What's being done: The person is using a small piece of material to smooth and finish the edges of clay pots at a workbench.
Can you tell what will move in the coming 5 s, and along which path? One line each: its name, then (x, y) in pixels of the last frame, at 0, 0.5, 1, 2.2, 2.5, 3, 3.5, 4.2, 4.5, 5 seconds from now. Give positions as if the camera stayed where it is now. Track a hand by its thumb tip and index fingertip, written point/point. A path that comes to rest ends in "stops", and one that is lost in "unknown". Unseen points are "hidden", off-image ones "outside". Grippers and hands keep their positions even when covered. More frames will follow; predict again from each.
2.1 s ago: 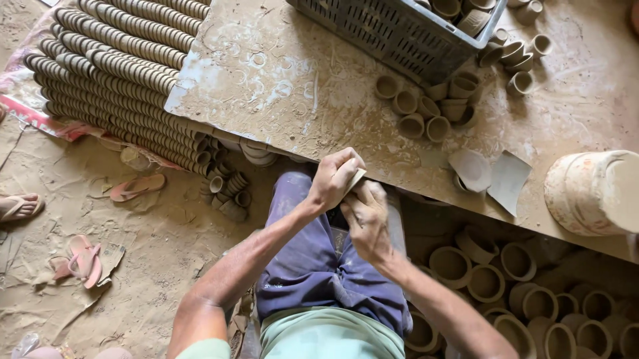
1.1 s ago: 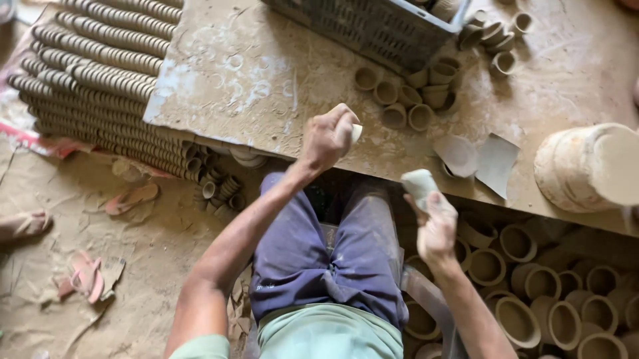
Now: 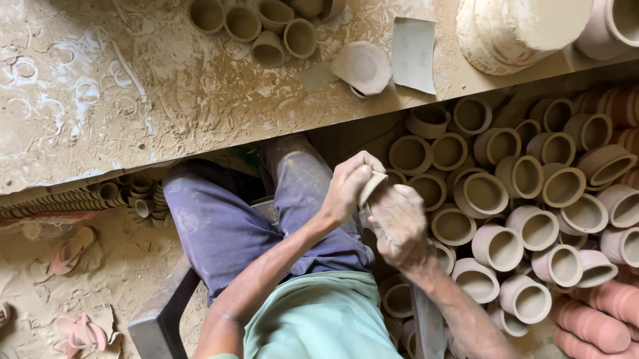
small ribbed clay cup: (371, 187) (369, 188) (377, 187) (369, 204) (381, 200) (372, 182) (371, 185) (368, 175) stops
small sandpaper scrap: (413, 190) (396, 205) (397, 194) (423, 196) (419, 195) (419, 194) (423, 192) (399, 183) (399, 183) (398, 170)
left hand: (365, 166)/(379, 174) (380, 191)/(380, 176) (387, 193)/(382, 174) (364, 183)/(380, 201) (360, 184)/(382, 178) (351, 176)/(378, 176) (350, 176)/(376, 172) (364, 183)/(372, 172) (369, 184)/(378, 174) (373, 191)/(374, 178)
right hand: (373, 214)/(371, 198) (384, 201)/(371, 188) (404, 194)/(374, 193) (423, 206)/(428, 185) (421, 206)/(424, 186) (421, 205)/(423, 186) (424, 203)/(425, 182) (412, 190)/(399, 166) (408, 196)/(402, 167) (381, 196)/(389, 166)

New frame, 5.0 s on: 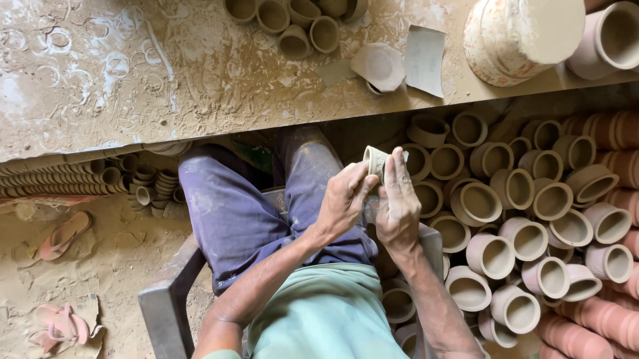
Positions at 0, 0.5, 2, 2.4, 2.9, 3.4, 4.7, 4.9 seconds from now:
small ribbed clay cup: (376, 164) (368, 163) (353, 151) (351, 157) (347, 151) (338, 144) (341, 145) (325, 138)
small sandpaper scrap: (403, 158) hidden (386, 155) (371, 140) (395, 131) hidden hidden (364, 129)
left hand: (377, 178)/(379, 166) (367, 173)/(367, 162) (348, 146)/(357, 138) (358, 159)/(358, 150) (348, 150)/(354, 138) (347, 146)/(350, 134) (341, 142)/(344, 132) (334, 137)/(334, 124)
right hand: (386, 183)/(395, 154) (381, 168)/(384, 140) (378, 172)/(386, 139) (368, 158)/(377, 120) (407, 139)/(405, 107) (357, 153)/(366, 118) (356, 151)/(355, 119) (348, 156)/(347, 125)

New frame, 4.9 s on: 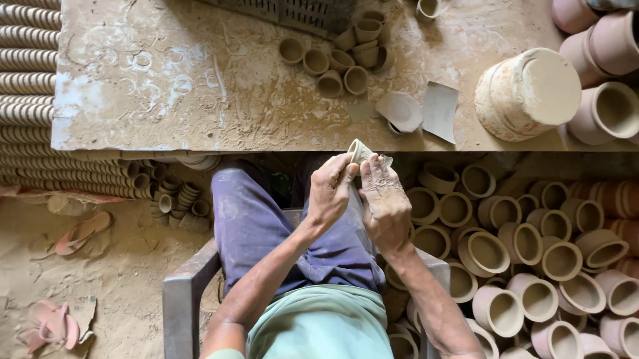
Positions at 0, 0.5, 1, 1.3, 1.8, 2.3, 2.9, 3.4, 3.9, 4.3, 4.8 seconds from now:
small ribbed clay cup: (359, 155) (363, 149) (244, 92) (140, 70) (121, 63) stops
small sandpaper scrap: (385, 162) (397, 171) (379, 177) (373, 178) (369, 175) hidden hidden hidden hidden hidden hidden
rounded pale sanding sheet: (399, 111) (399, 111) (399, 111) (399, 111) (399, 111) (398, 110) (410, 86) (412, 95) (405, 106) stops
small ribbed clay cup: (395, 129) (395, 129) (395, 129) (395, 129) (395, 129) (395, 129) (395, 129) (395, 129) (395, 129) (384, 128) (363, 124)
left hand: (359, 166)/(360, 156) (351, 143)/(365, 141) (241, 92)/(248, 89) (152, 79)/(154, 80) (151, 75)/(141, 71) (373, 112)/(382, 105) (387, 83)/(393, 79) (389, 94)/(393, 91) (367, 114)/(374, 102) (379, 133)/(377, 130) (344, 112)/(353, 128)
right hand: (370, 183)/(372, 157) (406, 184)/(406, 161) (384, 183)/(382, 164) (377, 184)/(376, 167) (373, 181)/(371, 164) (359, 200)/(354, 184) (357, 204)/(357, 186) stops

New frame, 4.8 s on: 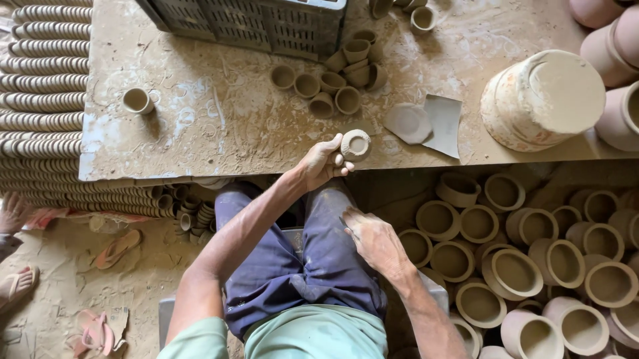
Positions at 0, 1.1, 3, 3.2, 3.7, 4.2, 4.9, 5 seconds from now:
small sandpaper scrap: hidden hidden (371, 227) (318, 196) (329, 193) (349, 192) (344, 198) (348, 201)
small ribbed clay cup: (355, 145) (355, 169) (194, 227) hidden hidden hidden hidden hidden
small ribbed clay cup: (321, 106) (321, 106) (321, 106) (321, 106) (321, 112) (321, 118) (306, 126) (315, 130)
small ribbed clay cup: (347, 100) (347, 100) (347, 100) (347, 100) (347, 100) (340, 92) (326, 109) (329, 111)
left hand: (337, 133)/(347, 149) (349, 187)/(342, 176) (193, 221)/(194, 219) (179, 185)/(181, 179) (313, 118)/(333, 97) (327, 111)/(334, 103) (310, 121)/(322, 121) (319, 124)/(327, 122)
right hand: (348, 231)/(344, 215) (350, 229)/(349, 214) (409, 259)/(406, 241) (360, 215)/(359, 197) (348, 213)/(341, 196) (349, 212)/(345, 197) stops

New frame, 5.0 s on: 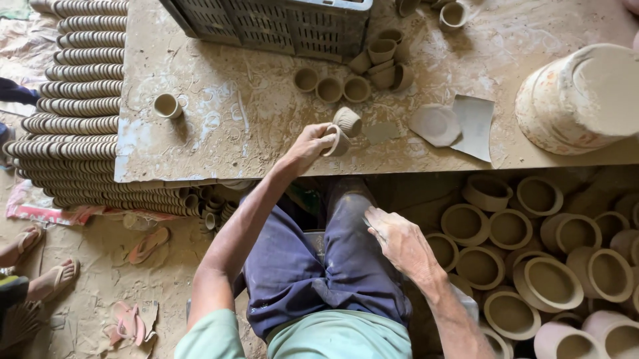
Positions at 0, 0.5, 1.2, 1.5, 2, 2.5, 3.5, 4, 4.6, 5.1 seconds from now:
small sandpaper scrap: (367, 221) (370, 220) (376, 163) (338, 147) (320, 149) stops
rounded pale sanding sheet: (435, 125) (435, 125) (435, 125) (435, 125) (435, 125) (439, 129) (364, 187) (374, 197) stops
small ribbed clay cup: (333, 141) (353, 132) (319, 159) (304, 182) (300, 196) (301, 200) (335, 187) (356, 199) stops
small ribbed clay cup: (347, 122) (369, 112) (353, 114) stops
left hand: (338, 135)/(346, 133) (352, 123)/(362, 116) (315, 165)/(327, 147) (304, 204)/(306, 166) (301, 213)/(305, 183) (300, 217)/(302, 186) (349, 217)/(338, 168) (365, 221)/(355, 177) (361, 214)/(352, 176) (362, 215)/(352, 177)
right hand: (372, 229)/(367, 212) (370, 229)/(366, 213) (389, 173)/(386, 159) (353, 142)/(352, 129) (373, 139)/(383, 116) (436, 136)/(466, 121) (373, 190)/(371, 179) (391, 180)/(362, 170) (392, 187)/(359, 173) (388, 191)/(366, 174)

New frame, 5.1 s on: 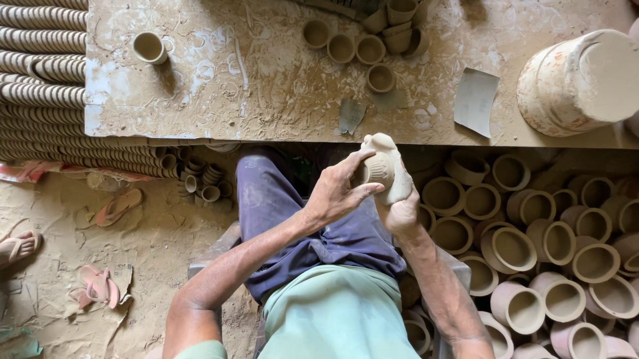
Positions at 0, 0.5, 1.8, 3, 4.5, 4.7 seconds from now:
rounded pale sanding sheet: (389, 168) (387, 165) (417, 178) (445, 176) (445, 171) (446, 178)
small ribbed clay cup: (376, 171) (378, 171) (403, 184) (426, 183) (430, 169) (427, 173)
left hand: (383, 188)/(375, 148) (378, 187)/(372, 160) (403, 204)/(398, 168) (414, 204)/(421, 159) (432, 179)/(433, 151) (429, 174)/(434, 162)
right hand: (405, 165)/(381, 146) (400, 172)/(378, 147) (421, 198)/(413, 154) (461, 202)/(453, 156) (461, 212)/(425, 172) (460, 234)/(434, 165)

